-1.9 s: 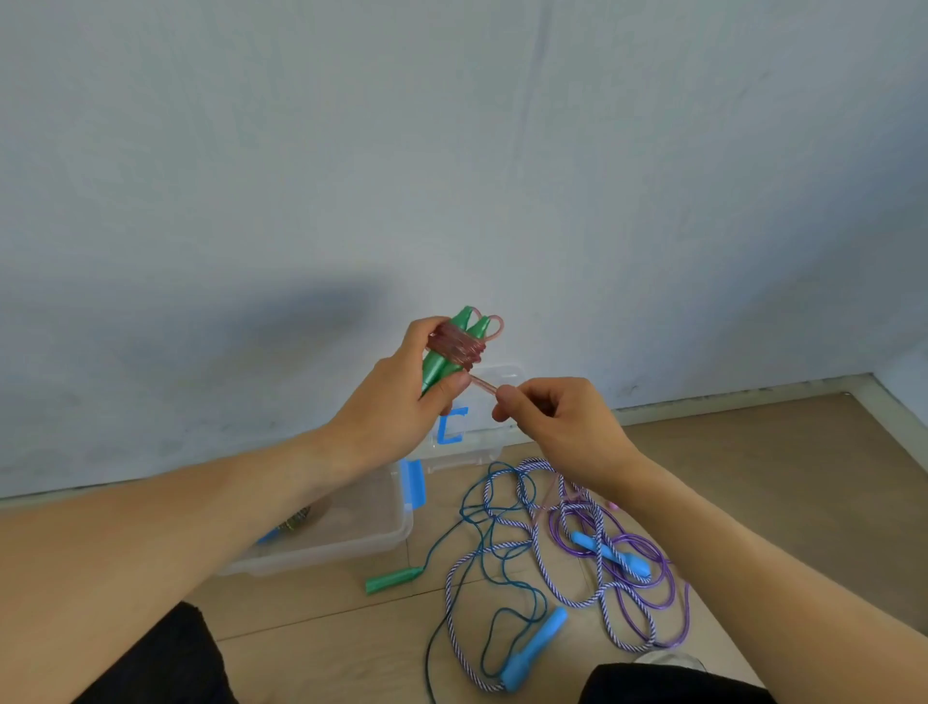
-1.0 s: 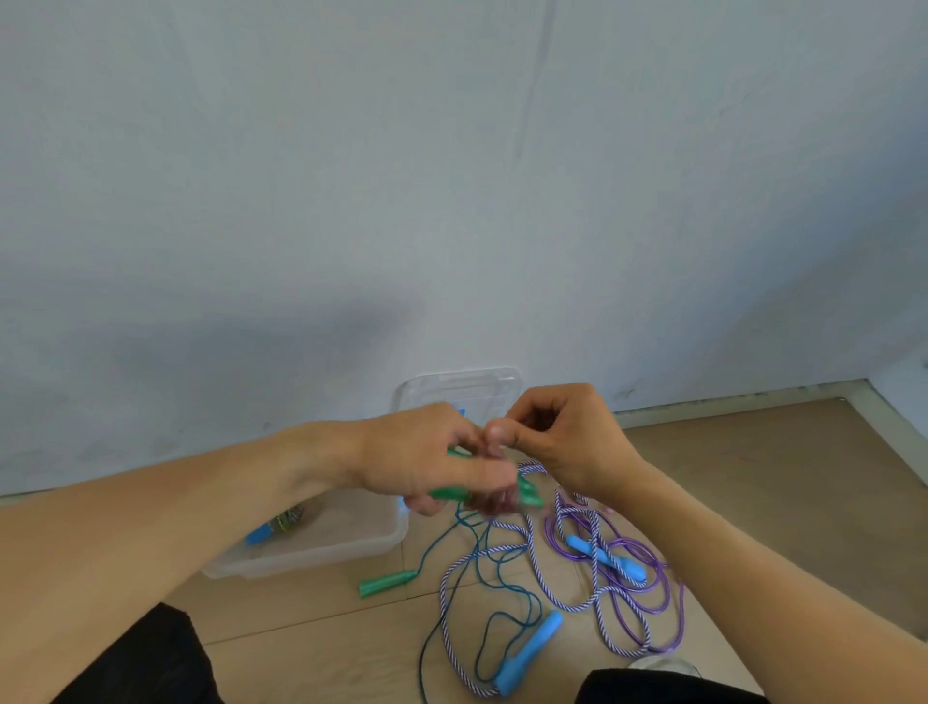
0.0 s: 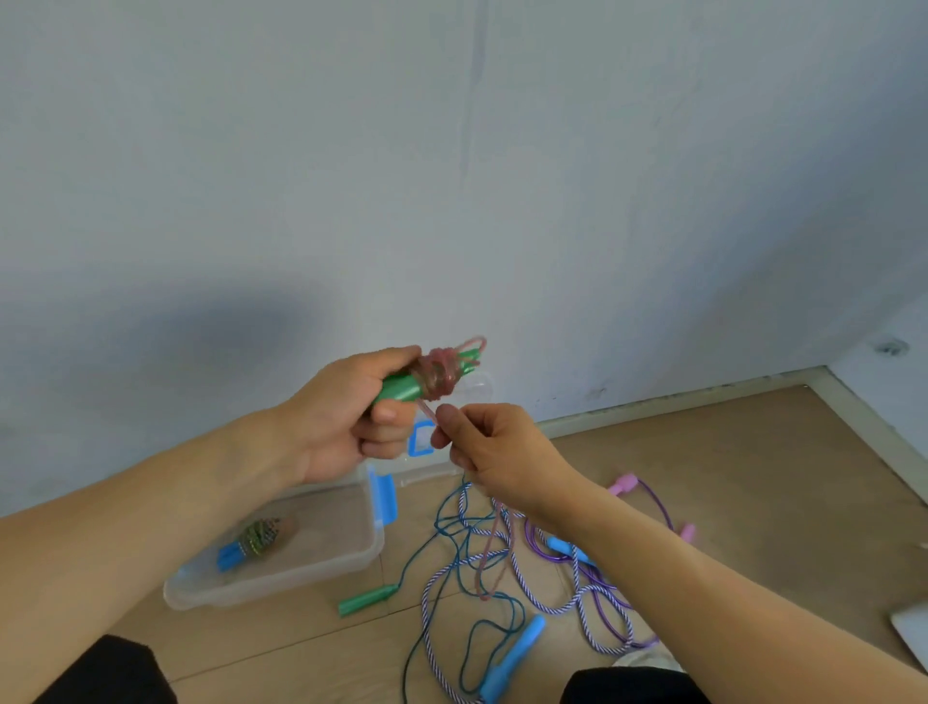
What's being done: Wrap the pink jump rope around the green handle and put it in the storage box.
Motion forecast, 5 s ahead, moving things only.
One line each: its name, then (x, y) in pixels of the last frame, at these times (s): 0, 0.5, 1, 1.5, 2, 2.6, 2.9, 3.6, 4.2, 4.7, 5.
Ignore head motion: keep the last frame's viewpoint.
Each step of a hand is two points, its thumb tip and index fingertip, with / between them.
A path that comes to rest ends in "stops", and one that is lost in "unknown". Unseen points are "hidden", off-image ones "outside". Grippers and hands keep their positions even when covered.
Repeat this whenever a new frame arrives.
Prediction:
pink jump rope with green handles: (434, 375) (414, 439) (430, 457) (410, 500) (397, 483) (411, 445) (388, 399) (429, 477) (428, 420) (411, 419) (410, 412)
left hand: (426, 354)/(415, 387) (423, 414)/(393, 435) (453, 475)/(447, 464) (410, 558)/(435, 508) (421, 463)/(429, 501) (456, 419)/(442, 429) (426, 390)/(406, 400) (455, 409)/(468, 476) (463, 451)/(469, 436) (448, 456)/(449, 432) (451, 448)/(452, 421)
right hand: (440, 403)/(435, 447) (438, 448)/(448, 469) (441, 435)/(461, 442) (397, 524)/(430, 517) (420, 497)/(443, 488) (451, 440)/(432, 440) (458, 441)/(463, 432) (446, 439)/(432, 432) (460, 422)/(457, 407) (451, 432)/(445, 411) (451, 417)/(452, 383)

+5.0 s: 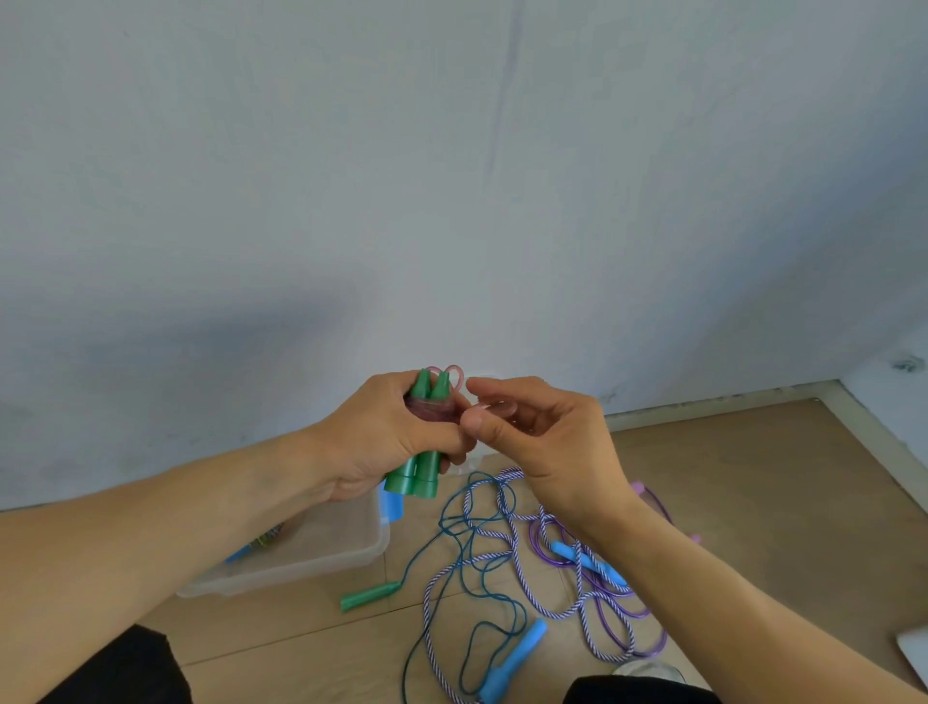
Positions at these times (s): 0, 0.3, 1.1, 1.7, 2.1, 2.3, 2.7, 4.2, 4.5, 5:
pink jump rope with green handles: (429, 414) (444, 424) (439, 430) (439, 450) (439, 447) (435, 446) (433, 447) (429, 501) (392, 472) (243, 474)
left hand: (468, 452)/(471, 424) (470, 450)/(459, 428) (468, 448)/(451, 430) (464, 473)/(454, 454) (463, 469)/(454, 450) (454, 467)/(453, 448) (432, 486)/(436, 455) (498, 478)/(514, 497) (446, 438)/(446, 457) (281, 510)/(264, 468)
right hand: (471, 421)/(473, 386) (494, 396)/(503, 378) (478, 402)/(466, 343) (483, 431)/(460, 374) (475, 425)/(468, 413) (467, 425)/(462, 397) (449, 440)/(447, 392) (520, 391)/(524, 402) (486, 372)/(478, 384) (238, 452)/(268, 456)

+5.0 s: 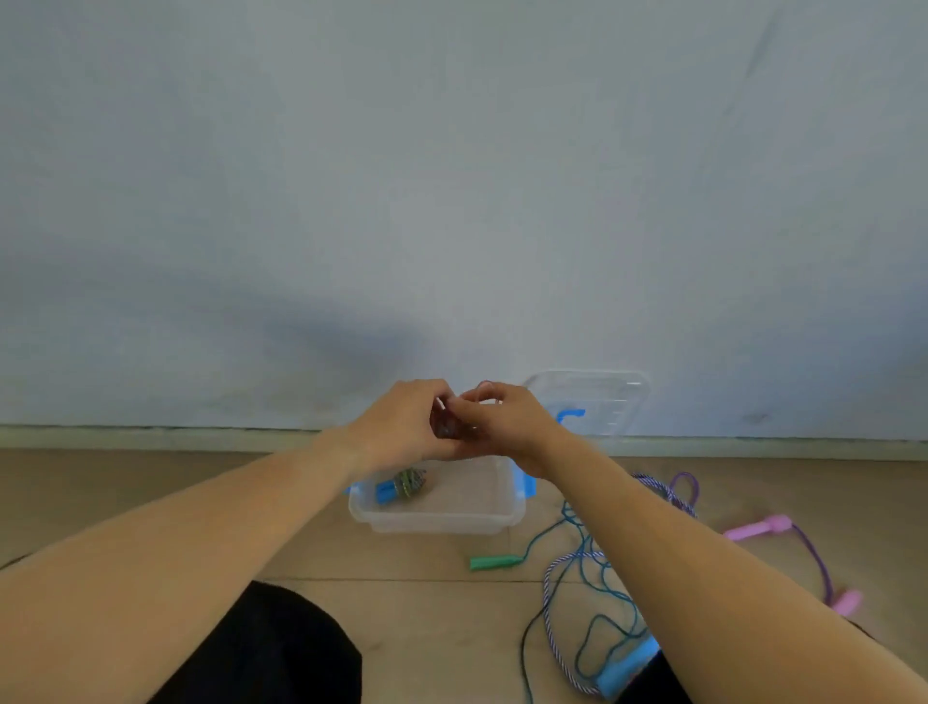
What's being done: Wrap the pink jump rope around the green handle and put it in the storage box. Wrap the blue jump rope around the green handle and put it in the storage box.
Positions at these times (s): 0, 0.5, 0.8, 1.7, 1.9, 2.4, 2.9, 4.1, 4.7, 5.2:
pink jump rope with green handles: (445, 421) (413, 460) (407, 453) (409, 452) (409, 452) (409, 452) (409, 452) (409, 452) (409, 452) hidden
blue jump rope with green handles: (587, 569) (587, 569) (587, 569) (587, 569) (587, 569) (574, 578) (605, 583) (646, 472) (652, 349) (655, 393)
left hand: (478, 455)/(461, 419) (367, 500)/(358, 466) (372, 505)/(368, 477) (585, 608)/(572, 593) (503, 587)/(508, 557) (496, 606)/(485, 593) (572, 659)/(546, 680) (666, 440)/(673, 429) (588, 335)/(591, 344) (692, 364)/(701, 380)
right hand: (444, 402)/(460, 411) (420, 455)/(427, 459) (417, 461)/(438, 450) (768, 621)/(767, 636) (657, 657)/(650, 656) outside (647, 668)/(643, 656) (674, 410)/(653, 406) (880, 432)/(893, 426) (739, 400)/(717, 394)

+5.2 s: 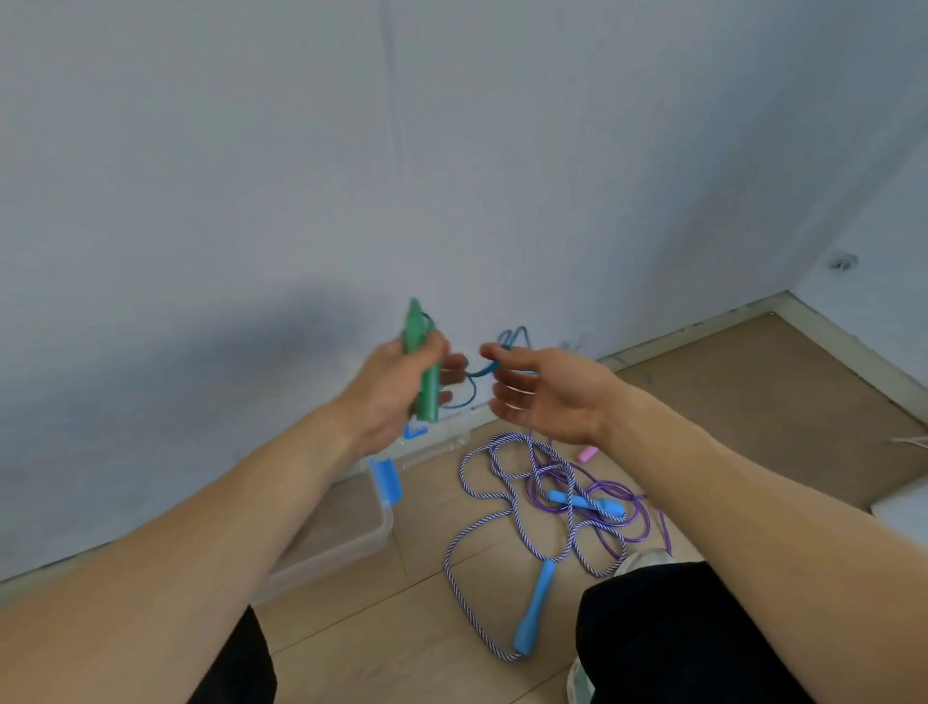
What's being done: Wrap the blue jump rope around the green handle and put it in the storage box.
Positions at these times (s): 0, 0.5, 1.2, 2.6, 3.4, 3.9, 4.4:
blue jump rope with green handles: (439, 370) (455, 382) (452, 386) (457, 411) (463, 400) (461, 400) (444, 340)
left hand: (443, 338)/(454, 350) (457, 376)/(446, 387) (455, 405)/(447, 417) (492, 400)/(490, 436) (493, 380)/(488, 417) (487, 365)/(483, 427) (475, 342)/(442, 383)
right hand: (491, 356)/(476, 356) (556, 329)/(555, 335) (614, 340)/(648, 337) (470, 368)/(478, 395) (469, 353)/(477, 378) (470, 352)/(481, 381) (468, 329)/(452, 348)

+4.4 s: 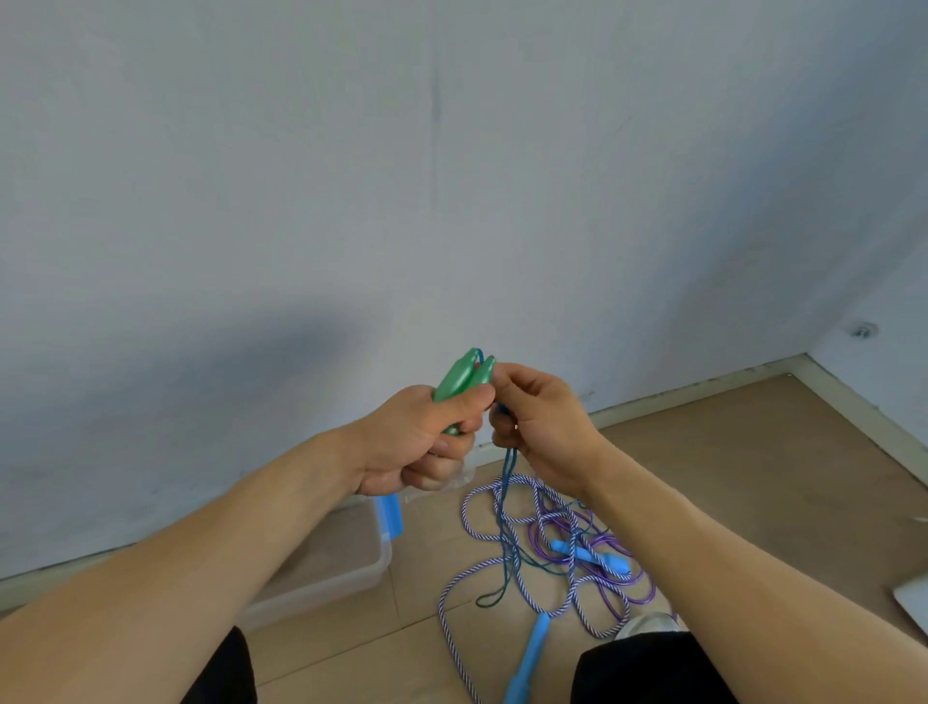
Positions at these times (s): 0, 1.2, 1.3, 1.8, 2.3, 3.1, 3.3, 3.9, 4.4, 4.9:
blue jump rope with green handles: (464, 382) (503, 454) (490, 426) (456, 375) (423, 382) (490, 534) (496, 502) (469, 393) (446, 390) (450, 422)
left hand: (494, 386)/(458, 425) (543, 490)/(477, 499) (516, 447)/(465, 475) (488, 384)/(443, 422) (427, 427)/(394, 418) (489, 570)/(456, 549) (488, 532)/(455, 522) (496, 440)/(458, 437) (464, 438)/(447, 440) (448, 444)/(423, 455)
right hand: (487, 373)/(470, 389) (479, 404)/(485, 436) (499, 409)/(488, 420) (475, 375)/(480, 413) (462, 406)/(474, 437) (473, 503)/(480, 497) (478, 480)/(496, 489) (488, 416)/(477, 419) (472, 407)/(469, 449) (461, 428)/(467, 466)

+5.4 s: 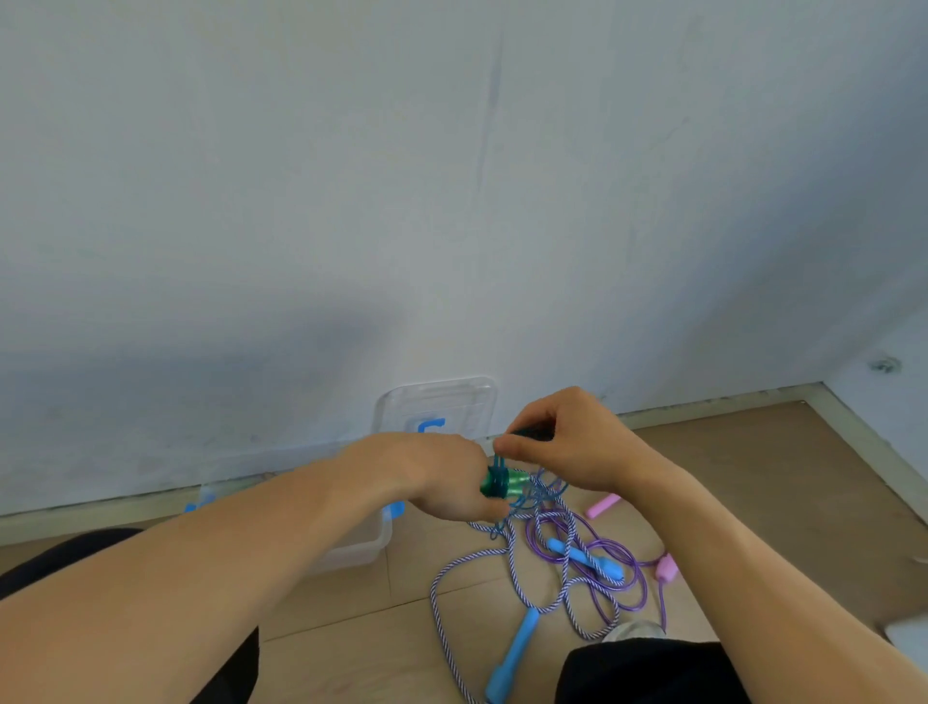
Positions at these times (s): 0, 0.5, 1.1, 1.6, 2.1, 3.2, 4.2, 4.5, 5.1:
blue jump rope with green handles: (499, 480) (511, 411) (477, 367) (466, 348) (464, 335) (477, 444) (489, 376) (482, 364) (475, 415)
left hand: (509, 497)/(456, 496) (537, 408)/(501, 455) (466, 347)/(483, 395) (453, 334)/(493, 372) (456, 322)/(501, 334) (473, 407)/(461, 466) (500, 334)/(514, 397) (482, 323)/(508, 384) (493, 376)/(461, 433)
right hand: (495, 445)/(507, 456) (502, 422)/(516, 430) (498, 373)/(500, 405) (496, 369)/(498, 411) (498, 361)/(496, 386) (472, 418)/(484, 416) (505, 388)/(501, 409) (497, 377)/(492, 422) (471, 425)/(486, 439)

